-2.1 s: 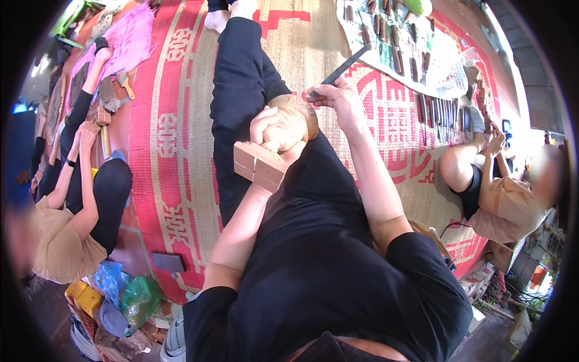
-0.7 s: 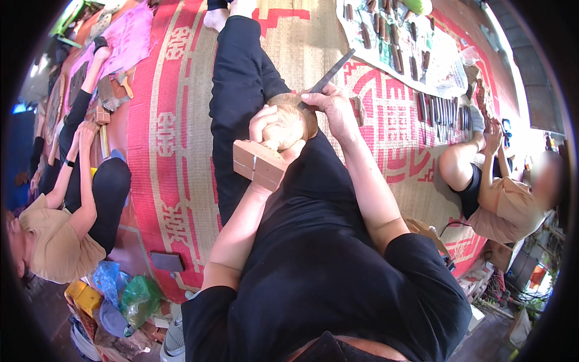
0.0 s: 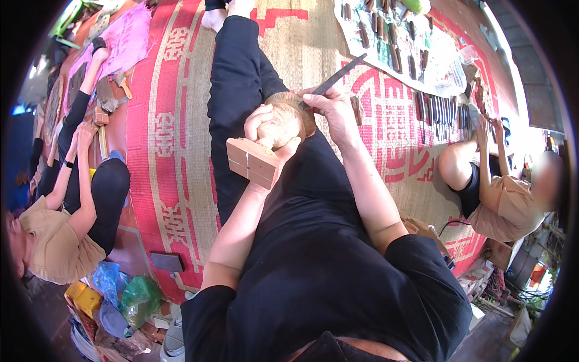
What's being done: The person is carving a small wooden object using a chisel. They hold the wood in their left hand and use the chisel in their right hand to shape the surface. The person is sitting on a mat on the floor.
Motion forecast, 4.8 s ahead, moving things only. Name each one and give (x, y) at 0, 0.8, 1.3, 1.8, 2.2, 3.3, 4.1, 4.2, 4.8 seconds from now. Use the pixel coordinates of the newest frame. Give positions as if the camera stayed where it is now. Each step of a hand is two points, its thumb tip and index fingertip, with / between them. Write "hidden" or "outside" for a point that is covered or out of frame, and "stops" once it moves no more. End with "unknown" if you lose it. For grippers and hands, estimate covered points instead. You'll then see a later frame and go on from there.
long dark metal chisel: (335, 78) (336, 80) (344, 81) (346, 80) (348, 87) (337, 85) (344, 95) (349, 95) (342, 98)
left hand: (298, 140)/(275, 114) (298, 140)/(280, 116) (299, 139)/(288, 124) (299, 140)/(289, 126) (298, 137)/(278, 114) (298, 137)/(282, 119) (297, 136)/(278, 115) (297, 137)/(278, 115) (297, 136)/(272, 112)
right hand: (309, 94)/(307, 95) (309, 97)/(307, 94) (319, 93)/(316, 91) (322, 90)/(321, 89) (323, 94)/(320, 94) (311, 99)/(313, 98) (319, 102)/(317, 99) (327, 96)/(325, 96) (319, 103)/(317, 99)

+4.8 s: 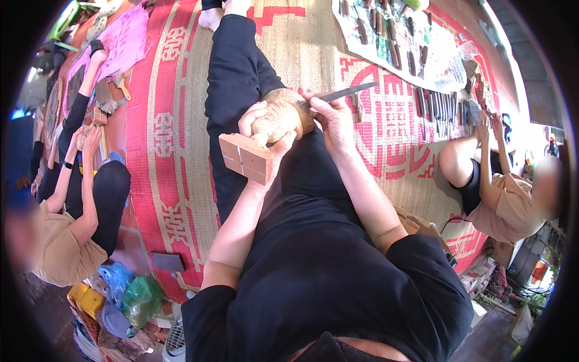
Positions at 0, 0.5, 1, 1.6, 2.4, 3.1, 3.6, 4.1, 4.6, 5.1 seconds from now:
long dark metal chisel: (338, 94) (339, 88) (344, 83) (328, 75) (318, 70) (299, 55) (300, 46) (282, 57) (286, 55) (297, 47)
right hand: (315, 100)/(313, 96) (316, 96)/(314, 92) (320, 89)/(319, 88) (301, 93)/(301, 89) (298, 88)/(297, 85) (286, 83)/(291, 85) (282, 78)/(289, 77) (275, 87)/(282, 86) (278, 88)/(283, 85) (287, 79)/(294, 79)

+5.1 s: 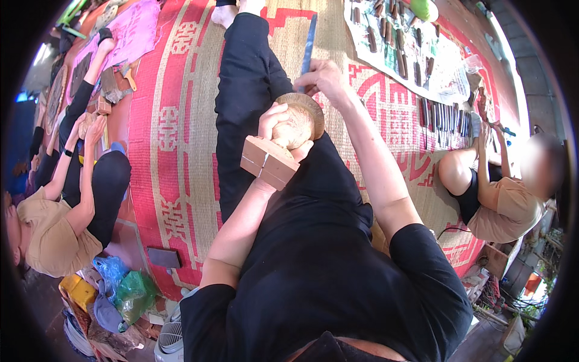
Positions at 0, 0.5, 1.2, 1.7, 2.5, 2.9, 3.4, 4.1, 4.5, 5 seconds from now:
wooden carving with square base: (285, 136) (288, 138) (287, 139) (278, 133) (275, 131) (274, 130) (275, 131) stops
long dark metal chisel: (308, 51) (318, 51) (325, 62) (335, 72) (354, 92) (340, 87) (337, 89) (331, 81) (332, 78) (325, 73)
left hand: (311, 143)/(287, 114) (315, 146)/(291, 117) (306, 137)/(281, 107) (299, 138)/(289, 114) stops
right hand: (297, 81)/(304, 81) (303, 75)/(307, 75) (306, 88)/(307, 89) (313, 92)/(313, 88) (323, 98)/(328, 96) (310, 102)/(310, 97) (306, 106)/(306, 99) (306, 101)/(304, 95) (308, 95)/(305, 91) (302, 94)/(300, 90)

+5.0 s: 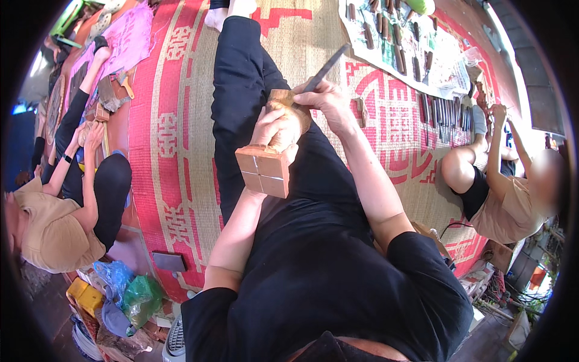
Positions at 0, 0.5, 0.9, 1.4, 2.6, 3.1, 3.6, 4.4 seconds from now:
long dark metal chisel: (321, 74) (319, 72) (319, 69) (313, 68) (327, 56) (331, 64) (319, 68) (317, 68)
right hand: (299, 96)/(297, 92) (297, 97)/(296, 93) (299, 94)/(296, 90) (295, 94)/(292, 90) (301, 76)/(303, 75) (307, 80)/(308, 78) (301, 86)/(302, 83) (296, 87)/(299, 85)

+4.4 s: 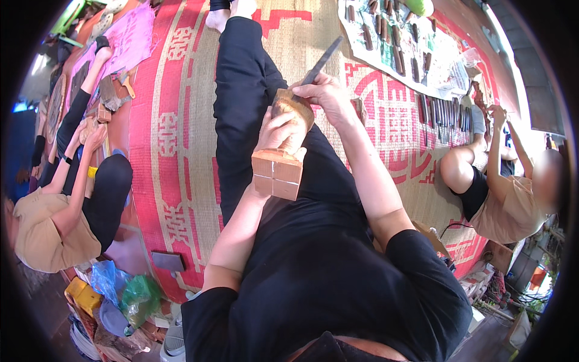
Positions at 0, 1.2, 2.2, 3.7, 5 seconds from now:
wooden carving with square base: (285, 139) (291, 141) stops
long dark metal chisel: (318, 68) (306, 64) (310, 59) (322, 49) (324, 52)
left hand: (305, 150)/(299, 128) (308, 151)/(306, 131) (310, 150)/(310, 133) (312, 153)/(315, 137) (311, 151)/(311, 134)
right hand: (296, 87)/(299, 85) (294, 88)/(294, 86) (293, 84)/(294, 82) (301, 70)/(305, 70) (303, 72)/(306, 72)

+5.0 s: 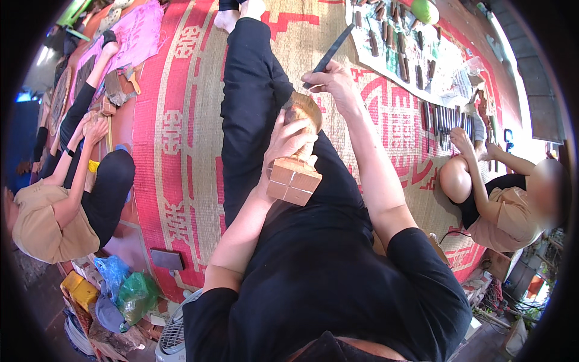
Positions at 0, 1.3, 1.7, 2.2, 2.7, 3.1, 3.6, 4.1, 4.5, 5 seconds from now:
long dark metal chisel: (328, 56) (325, 54) (325, 54) (316, 61) (315, 62) (316, 64) (318, 66) (326, 58) (330, 59) (331, 59)
right hand: (307, 76)/(310, 75) (303, 76)/(305, 74) (302, 77)/(303, 74) (297, 86)/(299, 84) (298, 87)/(300, 86) (300, 91)/(299, 87) (299, 88)/(299, 86) (304, 79)/(304, 77) (309, 77)/(311, 76) (309, 75)/(312, 75)

